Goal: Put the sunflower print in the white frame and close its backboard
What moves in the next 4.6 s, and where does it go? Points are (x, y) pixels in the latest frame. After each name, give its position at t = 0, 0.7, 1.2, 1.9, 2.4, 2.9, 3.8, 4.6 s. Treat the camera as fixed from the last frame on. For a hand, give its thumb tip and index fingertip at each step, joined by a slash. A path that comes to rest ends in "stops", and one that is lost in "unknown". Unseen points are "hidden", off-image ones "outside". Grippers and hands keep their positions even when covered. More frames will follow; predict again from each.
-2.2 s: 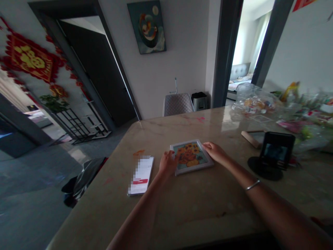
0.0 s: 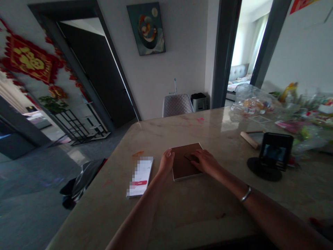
white picture frame: (189, 162) (191, 164) (191, 170) (192, 168) (193, 167) (193, 168) (190, 167) (194, 156)
brown backboard: (189, 161) (190, 163) (191, 169) (192, 168) (193, 167) (193, 167) (190, 166) (194, 156)
right hand: (193, 161)/(190, 155) (194, 164)/(192, 157) (193, 171)/(191, 160) (195, 170)/(194, 161) (204, 142)/(203, 142) (204, 144)/(200, 146) unknown

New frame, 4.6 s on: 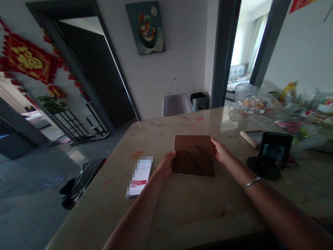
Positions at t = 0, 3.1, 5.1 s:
white picture frame: (194, 156) (187, 152) (186, 151)
brown backboard: (194, 156) (187, 147) (216, 138)
left hand: (177, 153)/(180, 152) (168, 151)/(172, 151) (171, 158)/(171, 152)
right hand: (210, 139)/(206, 140) (202, 149)/(199, 145) (214, 145)/(217, 143)

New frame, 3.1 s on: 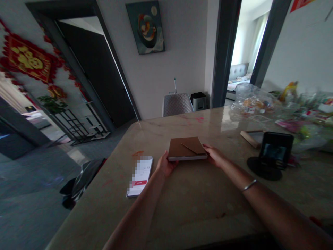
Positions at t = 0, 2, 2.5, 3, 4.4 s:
brown backboard: (187, 147) (216, 138) stops
left hand: (168, 151)/(172, 151) (171, 158)/(172, 152) (167, 161)/(168, 154) unknown
right hand: (202, 149)/(200, 146) (215, 145)/(217, 143) (224, 142)/(229, 134) (192, 165)/(191, 154) (203, 151)/(197, 147)

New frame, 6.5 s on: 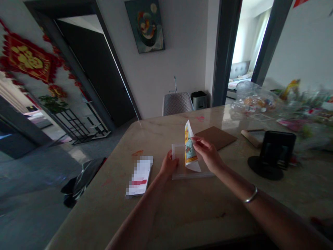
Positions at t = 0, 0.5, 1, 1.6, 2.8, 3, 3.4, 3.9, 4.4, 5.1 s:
sunflower print: (190, 147) (192, 142) (187, 150) (189, 154) (190, 162) stops
left hand: (178, 160)/(177, 151) (180, 153)/(179, 147) (175, 160)/(182, 150) (176, 163)/(179, 162) (173, 157)/(174, 151) (173, 157)/(174, 151) (174, 157)/(175, 151) (173, 157)/(172, 151) (176, 176)/(172, 153) (181, 172)/(176, 152)
right hand: (194, 145)/(192, 140) (201, 140)/(201, 136) (200, 145)/(198, 143) (206, 155)/(200, 154) (205, 158)/(200, 159) (203, 156)/(198, 151) (201, 151)/(199, 148) (202, 154)/(199, 144) (208, 173)/(199, 149) (197, 170)/(192, 152)

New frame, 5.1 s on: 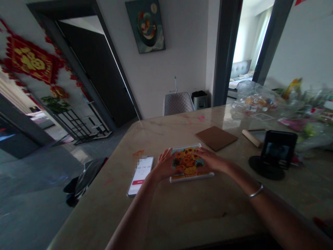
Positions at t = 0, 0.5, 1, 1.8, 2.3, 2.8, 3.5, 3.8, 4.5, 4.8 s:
brown backboard: (216, 138) (216, 138) (216, 138) (218, 136) (204, 124) (191, 136) (189, 159) (189, 160) stops
left hand: (182, 171)/(177, 152) (182, 163)/(176, 150) (181, 159)/(176, 150) (176, 157)/(174, 151) (176, 157)/(174, 151) (168, 149)/(168, 144) (168, 155)/(168, 153) (169, 157)/(170, 156) stops
right hand: (198, 170)/(193, 152) (194, 160)/(192, 149) (203, 150)/(204, 142) (215, 145)/(213, 142) (220, 135)/(219, 129) (210, 143)/(203, 141) (204, 151)/(203, 150) (205, 152)/(204, 151) (204, 152)/(201, 153) (204, 152)/(201, 152)

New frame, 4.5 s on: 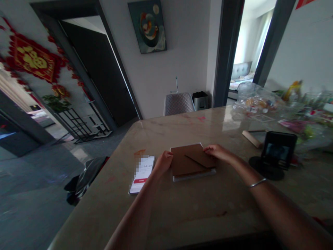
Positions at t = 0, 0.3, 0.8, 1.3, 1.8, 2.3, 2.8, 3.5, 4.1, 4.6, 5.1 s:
white picture frame: (192, 162) (192, 162) (192, 162) (192, 162) (190, 160) (189, 160) (190, 155) (190, 155) (190, 154) (190, 154) (192, 154)
brown backboard: (192, 160) (193, 160) (193, 160) (192, 160) (190, 158) (189, 159) (190, 154) (190, 154) (190, 153) (190, 153) (192, 153)
left hand: (171, 157)/(173, 155) (172, 156)/(173, 156) (173, 156)/(175, 157) (175, 157)/(175, 157) (175, 158)/(174, 157) (174, 158)/(173, 156) (187, 172)/(179, 154) (180, 164)/(178, 153) (182, 171)/(178, 155) (180, 168)/(176, 155) (179, 168)/(178, 154)
right hand: (205, 152)/(203, 152) (205, 151)/(202, 152) (205, 150)/(202, 151) (205, 151)/(200, 151) (200, 158)/(197, 151) (201, 169)/(197, 153) (199, 161)/(199, 149) (198, 159)/(199, 150) (198, 165)/(198, 150) (198, 157)/(199, 145) (203, 149)/(202, 152)

